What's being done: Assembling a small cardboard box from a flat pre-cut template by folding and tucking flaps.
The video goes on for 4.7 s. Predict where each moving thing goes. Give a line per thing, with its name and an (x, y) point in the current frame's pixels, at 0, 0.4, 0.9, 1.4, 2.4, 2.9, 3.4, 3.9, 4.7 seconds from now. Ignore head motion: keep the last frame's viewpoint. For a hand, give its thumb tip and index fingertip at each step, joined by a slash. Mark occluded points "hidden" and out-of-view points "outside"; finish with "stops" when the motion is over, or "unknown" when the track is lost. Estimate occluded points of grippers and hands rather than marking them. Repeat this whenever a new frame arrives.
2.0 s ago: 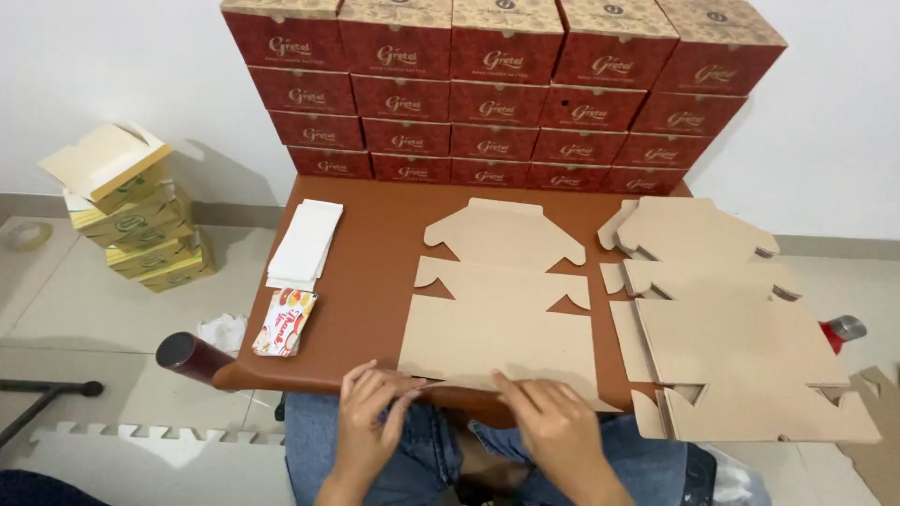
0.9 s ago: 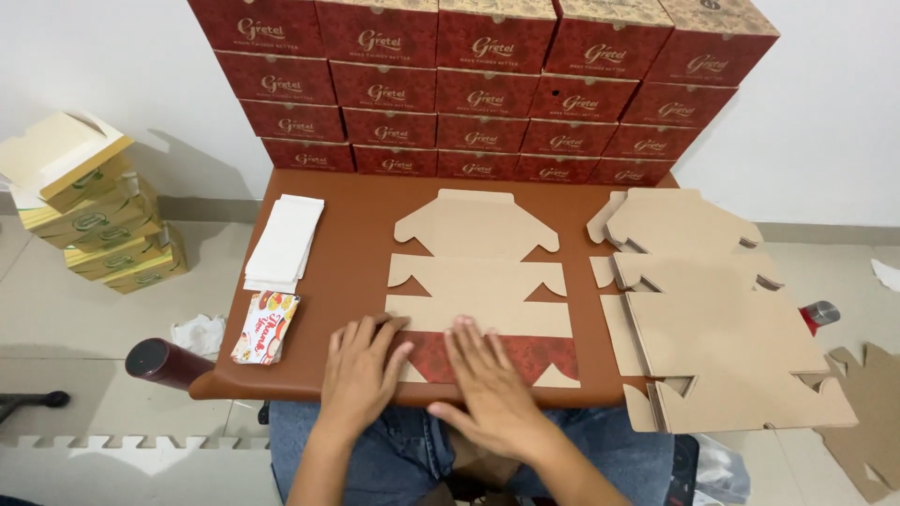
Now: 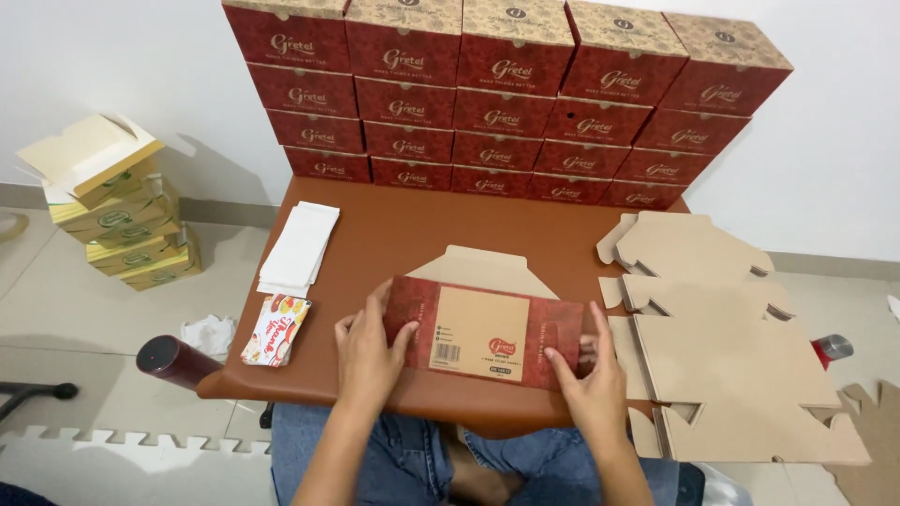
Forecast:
red and brown cardboard box: (485, 323) (482, 321) (468, 325) (458, 347) (458, 350) (482, 357) (457, 357) (453, 353) (462, 304)
left hand: (414, 327)/(388, 284) (413, 328)/(389, 305) (440, 383)/(424, 367) (453, 354)/(423, 314) (497, 360)/(485, 336) (418, 381)/(412, 331) (427, 389)/(402, 333) (426, 386)/(403, 335) (440, 374)/(424, 326)
right hand: (550, 356)/(596, 304) (482, 373)/(491, 342) (487, 349)/(516, 290) (497, 398)/(552, 344) (532, 343)/(537, 338) (575, 341)/(590, 307) (465, 358)/(487, 307) (479, 408)/(479, 326) (519, 385)/(533, 333)

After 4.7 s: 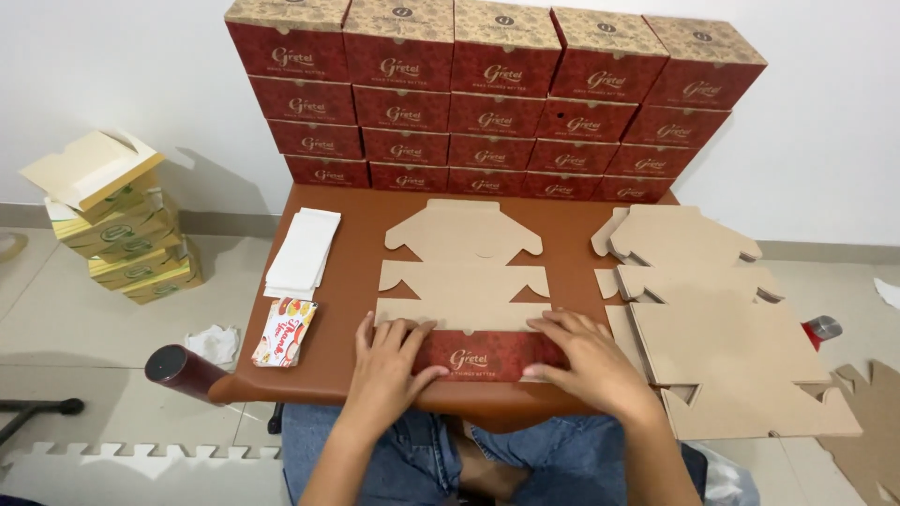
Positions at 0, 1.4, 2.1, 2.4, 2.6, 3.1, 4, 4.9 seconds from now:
left hand: (447, 366)/(430, 320) (520, 381)/(501, 333) (521, 385)/(502, 320) (519, 383)/(499, 319) (520, 383)/(501, 319) (524, 385)/(496, 309) (524, 381)/(499, 328) (525, 381)/(500, 331)
right hand: (525, 374)/(535, 324) (534, 388)/(561, 371) (559, 313)/(555, 293) (545, 272)/(549, 292) (547, 268)/(548, 289) (538, 343)/(523, 319) (525, 281)/(515, 258) (505, 229)/(497, 204)

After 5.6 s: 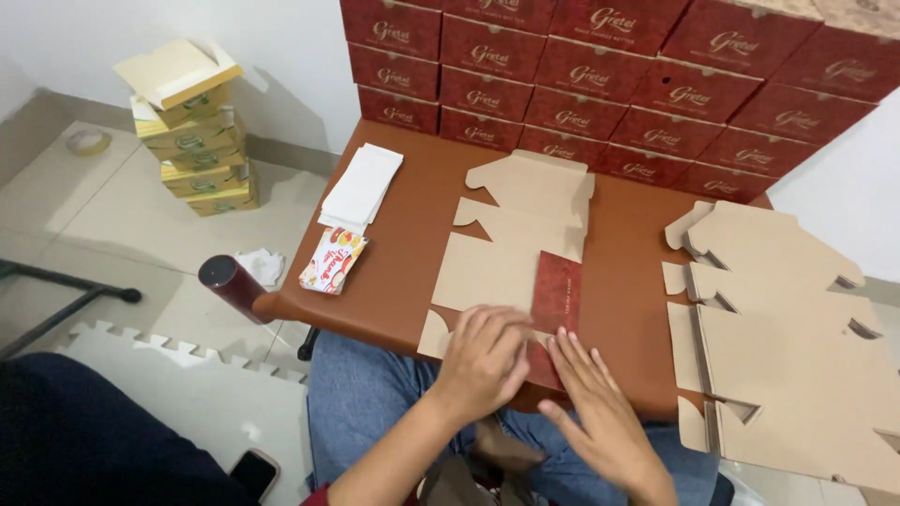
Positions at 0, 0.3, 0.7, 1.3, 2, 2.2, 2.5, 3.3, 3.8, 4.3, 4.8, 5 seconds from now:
red and brown cardboard box: (513, 264) (521, 264) (525, 261) (516, 261) (526, 263) (526, 263) (526, 262) (528, 261) (535, 275) (567, 272) (549, 265) (549, 263)
left hand: (523, 348)/(527, 334) (417, 368)/(415, 362) (497, 368)/(501, 354) (469, 343)/(445, 312) (489, 272)/(459, 251) (489, 265)/(449, 222) (495, 265)/(486, 227) (514, 213)/(505, 188) (506, 197)/(498, 179) (497, 288)/(515, 232) (575, 309)/(574, 310) (571, 313)/(574, 315)
right hand: (540, 405)/(550, 341) (544, 392)/(552, 335) (523, 404)/(534, 341) (523, 376)/(516, 340) (496, 351)/(512, 298) (495, 351)/(511, 299) (493, 351)/(512, 299) (488, 353)/(512, 296) (519, 398)/(524, 349) (677, 377)/(708, 337) (662, 375)/(656, 363) (643, 347)/(644, 336)

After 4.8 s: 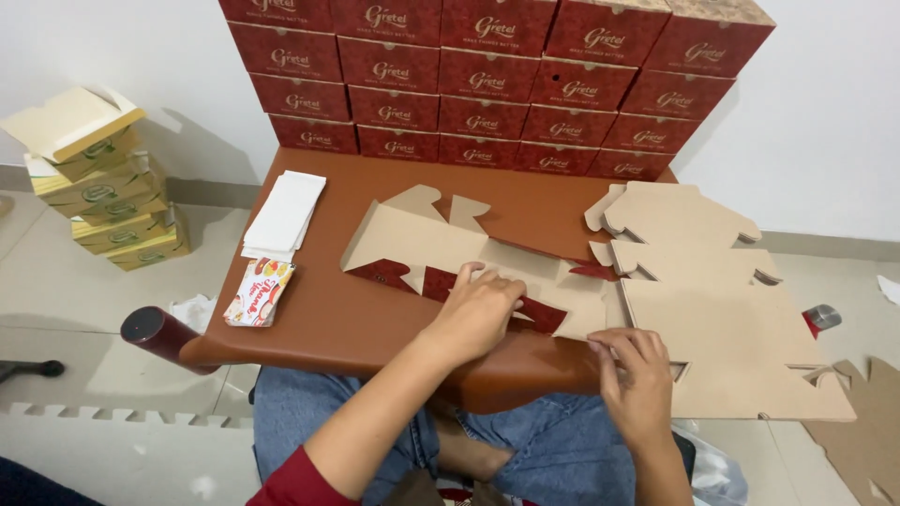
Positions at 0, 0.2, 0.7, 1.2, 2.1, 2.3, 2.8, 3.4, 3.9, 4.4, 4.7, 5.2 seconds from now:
red and brown cardboard box: (481, 264) (480, 262) (461, 258) (522, 272) (481, 296) (480, 290) (478, 288) (473, 287) (466, 280) (481, 287) (500, 289) (482, 279)
left hand: (511, 302)/(511, 304) (508, 306)/(511, 308) (513, 319)/(532, 306) (459, 312)/(472, 300) (455, 399)/(457, 394) (437, 374)/(439, 368) (444, 364)/(448, 344) (447, 364)/(451, 347) (453, 366)/(458, 348) (438, 363)/(429, 318) (462, 377)/(468, 344) (432, 300)/(431, 298)
right hand: (598, 350)/(591, 340) (576, 327)/(574, 316) (564, 322)/(547, 308) (635, 335)/(631, 323) (491, 357)/(496, 352) (482, 355)/(484, 351) (549, 340)/(522, 307) (511, 337)/(502, 327) (503, 347)/(484, 337) (545, 338)/(509, 316) (506, 356)/(507, 315) (496, 357)/(486, 337)

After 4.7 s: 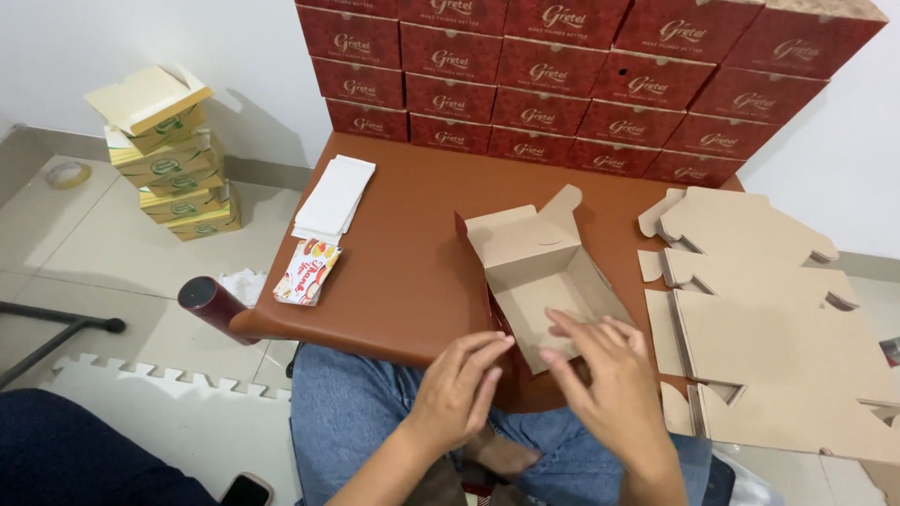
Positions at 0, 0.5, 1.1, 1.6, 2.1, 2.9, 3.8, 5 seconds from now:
red and brown cardboard box: (541, 285) (523, 274) (537, 278) (542, 270) stops
white paper sheet: (335, 197) (335, 197) (335, 197) (335, 197) (335, 197) (320, 192) (541, 285) (530, 284)
left hand: (498, 371)/(507, 339) (473, 291)/(472, 289) (488, 316)/(498, 285) (489, 328)/(495, 302) (432, 300)/(430, 273) (425, 299)/(424, 265) (508, 262)/(519, 268) (310, 311)/(266, 276)
right hand: (545, 354)/(549, 313) (533, 354)/(525, 334) (484, 350)/(498, 316) (566, 349)/(579, 303) (341, 219)/(330, 212) (330, 192)/(328, 193) (570, 259)/(564, 269) (302, 305)/(301, 280)

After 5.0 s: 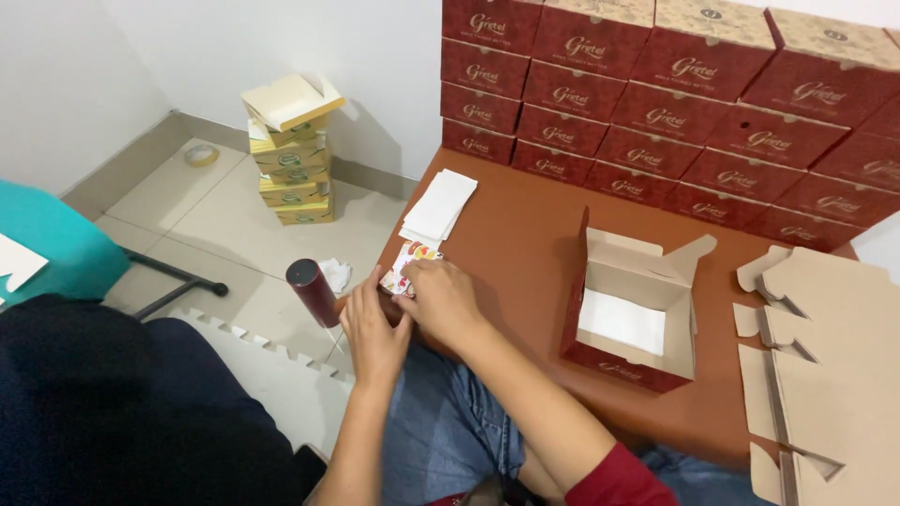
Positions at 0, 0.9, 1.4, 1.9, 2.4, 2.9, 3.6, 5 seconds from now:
red and brown cardboard box: (633, 309) (633, 309) (633, 309) (633, 309) (678, 289) (683, 326) (667, 325) (656, 327)
thank-you card: (408, 266) (463, 330) (661, 326) (636, 350) (680, 349) stops
left hand: (410, 307)/(381, 269) (404, 300)/(416, 267) (608, 313)/(614, 299) (589, 313)/(595, 307) (617, 237)/(611, 190) (600, 299)/(610, 268) (582, 294)/(604, 264) (568, 314)/(580, 275)
right hand: (405, 301)/(407, 278) (493, 357)/(472, 347) (691, 332)/(677, 329) (648, 307)/(641, 316) (748, 274)/(769, 234) (730, 338)/(746, 307) (710, 356)/(713, 303) (713, 364)/(702, 311)

